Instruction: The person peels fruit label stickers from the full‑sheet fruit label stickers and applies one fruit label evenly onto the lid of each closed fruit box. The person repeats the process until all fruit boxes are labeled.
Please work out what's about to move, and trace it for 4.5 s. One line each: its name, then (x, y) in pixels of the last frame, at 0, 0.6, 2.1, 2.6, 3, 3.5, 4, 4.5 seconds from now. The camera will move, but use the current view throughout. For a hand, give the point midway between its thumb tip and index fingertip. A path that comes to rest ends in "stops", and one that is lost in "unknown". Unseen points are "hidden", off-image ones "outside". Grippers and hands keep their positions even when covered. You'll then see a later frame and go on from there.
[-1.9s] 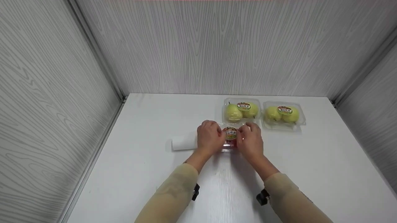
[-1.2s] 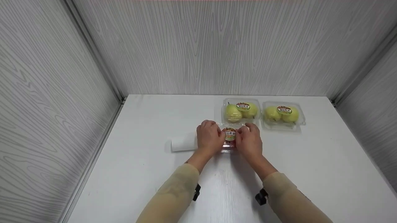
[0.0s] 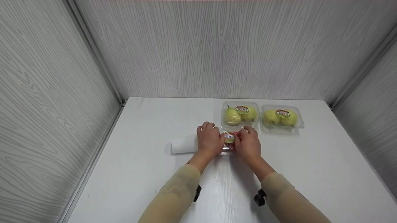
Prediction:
right hand: (235, 134) (236, 124) (233, 129) stops

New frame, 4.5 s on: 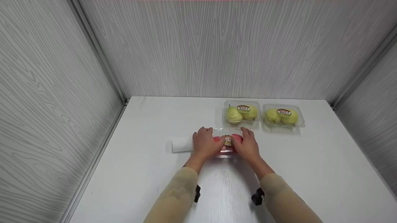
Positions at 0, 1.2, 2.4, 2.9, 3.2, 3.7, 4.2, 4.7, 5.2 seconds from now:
left hand: (215, 130) (217, 132) (216, 130) (217, 137) (216, 144) (218, 153) (216, 156) stops
right hand: (234, 129) (233, 131) (236, 129) (238, 136) (239, 143) (240, 150) (241, 155) (240, 158) (238, 157)

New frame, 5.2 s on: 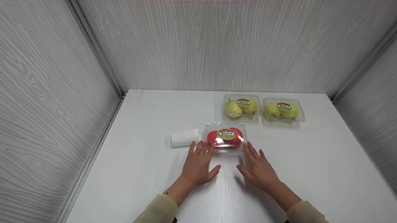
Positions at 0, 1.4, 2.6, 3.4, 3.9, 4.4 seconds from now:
clear plastic box of red fruit: (225, 137) (210, 133) (199, 120) (200, 110) stops
curled white sticker sheet: (185, 138) (177, 136) (163, 135) (162, 133) stops
left hand: (214, 152) (198, 147) (188, 131) (189, 118) (190, 115) (190, 115)
right hand: (238, 152) (223, 147) (210, 132) (210, 119) (209, 115) (210, 115)

